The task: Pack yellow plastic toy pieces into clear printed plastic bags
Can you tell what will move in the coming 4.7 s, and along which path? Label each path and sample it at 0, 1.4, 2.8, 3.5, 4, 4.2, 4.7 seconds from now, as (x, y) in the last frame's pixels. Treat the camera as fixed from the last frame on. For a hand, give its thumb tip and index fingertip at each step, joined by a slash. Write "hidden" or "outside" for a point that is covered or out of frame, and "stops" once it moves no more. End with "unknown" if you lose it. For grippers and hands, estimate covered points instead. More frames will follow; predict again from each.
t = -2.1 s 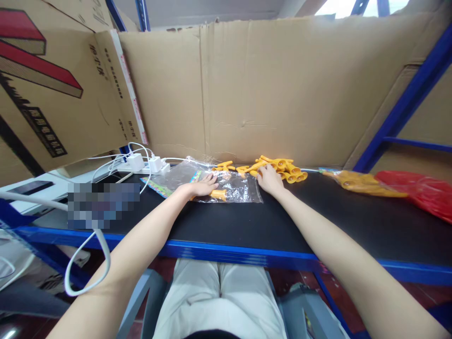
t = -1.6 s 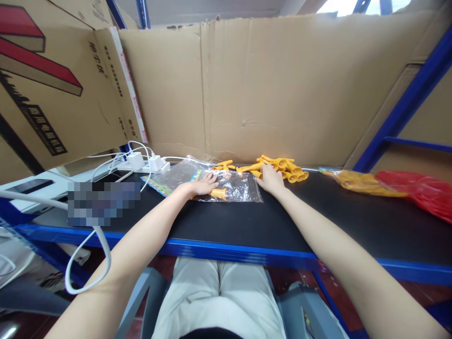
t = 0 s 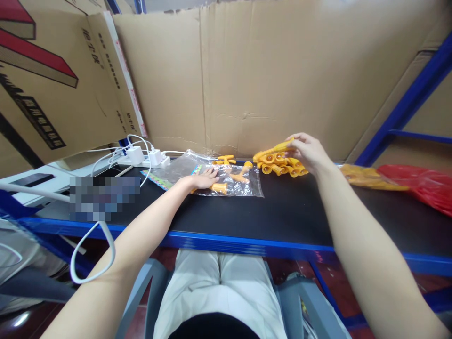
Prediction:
yellow toy piece: (279, 148) (233, 177) (222, 176) (222, 176) (222, 176) (222, 176) hidden
yellow toy piece: hidden hidden (259, 163) (267, 166) (253, 178) (250, 176) (246, 178)
right hand: (287, 144)/(283, 141) (237, 182)/(239, 182) (250, 173)/(246, 176) (269, 171)/(272, 173) (259, 183)/(261, 182) (254, 180)/(256, 180) (250, 182)/(251, 183)

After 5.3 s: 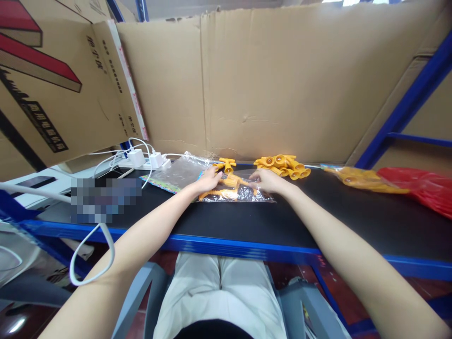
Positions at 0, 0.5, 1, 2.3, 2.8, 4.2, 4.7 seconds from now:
yellow toy piece: (239, 181) (232, 181) (228, 178) (233, 181) (234, 180) (232, 177) (232, 177)
yellow toy piece: hidden hidden hidden hidden hidden (245, 147) (260, 180)
left hand: (222, 172)/(222, 167) (220, 166)/(221, 166) (216, 165)/(218, 165) (232, 185)/(228, 188) (230, 184)/(228, 187) (227, 180)/(229, 179) (228, 179)/(227, 181)
right hand: (249, 185)/(248, 182) (245, 183)/(243, 182) (245, 182)/(246, 181) (241, 187)/(239, 188) (243, 184)/(241, 180) (246, 151)/(244, 145) (264, 187)/(260, 185)

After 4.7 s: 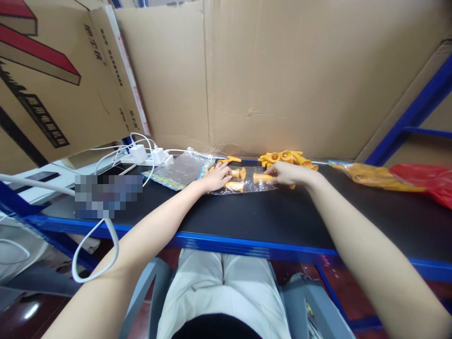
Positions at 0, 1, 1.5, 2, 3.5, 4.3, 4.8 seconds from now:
yellow toy piece: (265, 177) (238, 175) (235, 174) (234, 171) (234, 171) (234, 171) hidden
yellow toy piece: hidden hidden hidden hidden (248, 143) (264, 176) (256, 178)
left hand: (231, 176)/(231, 178) (225, 163)/(228, 164) (221, 166)/(224, 162) (222, 170)/(227, 168) stops
right hand: (270, 183)/(265, 182) (260, 177)/(264, 183) (257, 186)/(255, 189) (265, 167)/(264, 171) (255, 147)/(254, 146) (272, 180)/(270, 181) (262, 183)/(259, 184)

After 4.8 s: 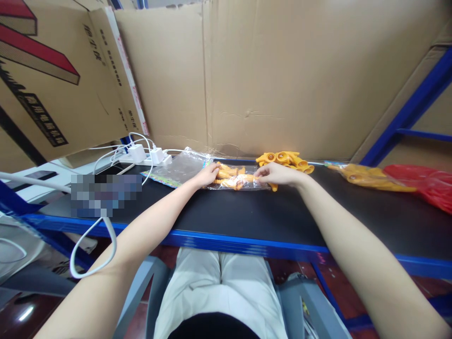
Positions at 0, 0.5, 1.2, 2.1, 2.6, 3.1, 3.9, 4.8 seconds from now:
clear plastic bag with printed header: (237, 178) (237, 178) (237, 178) (238, 181) (239, 180) (238, 178) (238, 183) (235, 195)
yellow toy piece: (253, 178) (251, 179) (241, 177) (241, 181) hidden hidden hidden hidden
right hand: (259, 183)/(256, 183) (257, 183)/(254, 182) (248, 181)/(246, 180) (251, 178)/(253, 180) unknown

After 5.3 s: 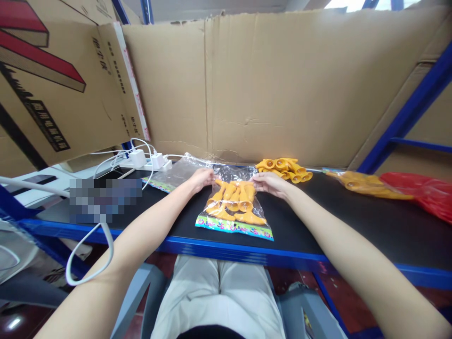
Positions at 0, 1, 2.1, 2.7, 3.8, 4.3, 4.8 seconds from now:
clear plastic bag with printed header: (234, 202) (235, 205) (228, 204) (235, 209) hidden hidden (359, 175)
left hand: (216, 174)/(215, 174) (217, 179)/(218, 177) (212, 180)/(216, 185) (225, 175)/(230, 180) (213, 174)/(219, 178) stops
right hand: (252, 178)/(253, 180) (253, 183)/(251, 180) (246, 180)/(256, 191) (241, 183)/(242, 190) unknown

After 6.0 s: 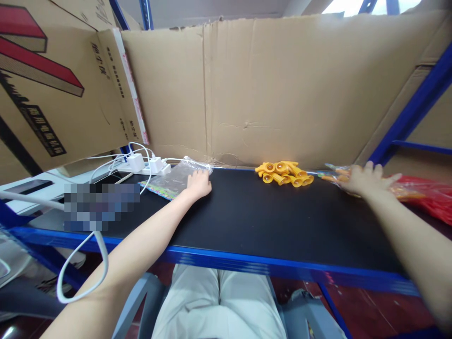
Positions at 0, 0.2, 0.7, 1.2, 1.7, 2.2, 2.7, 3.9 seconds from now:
clear plastic bag with printed header: (357, 178) (371, 183) stops
clear plastic bag with printed header: (177, 178) (179, 178) (204, 177) (191, 177) (179, 179) (209, 158) (215, 178) (211, 178)
yellow toy piece: hidden hidden hidden hidden (273, 166) (276, 164) (263, 164) (252, 186)
left hand: (210, 182)/(208, 174) (209, 184)/(200, 179) (219, 188)/(223, 186) (209, 185)/(213, 183) (198, 181)/(200, 180) (212, 168)/(220, 159) (213, 187)/(221, 185) (223, 183)/(217, 181)
right hand: (340, 176)/(351, 169) (314, 165)/(324, 153) (273, 177)/(273, 166) (275, 176)/(275, 166) (277, 174)/(279, 167) (280, 170)/(281, 164) (274, 170)/(274, 163) (263, 194)/(260, 189)

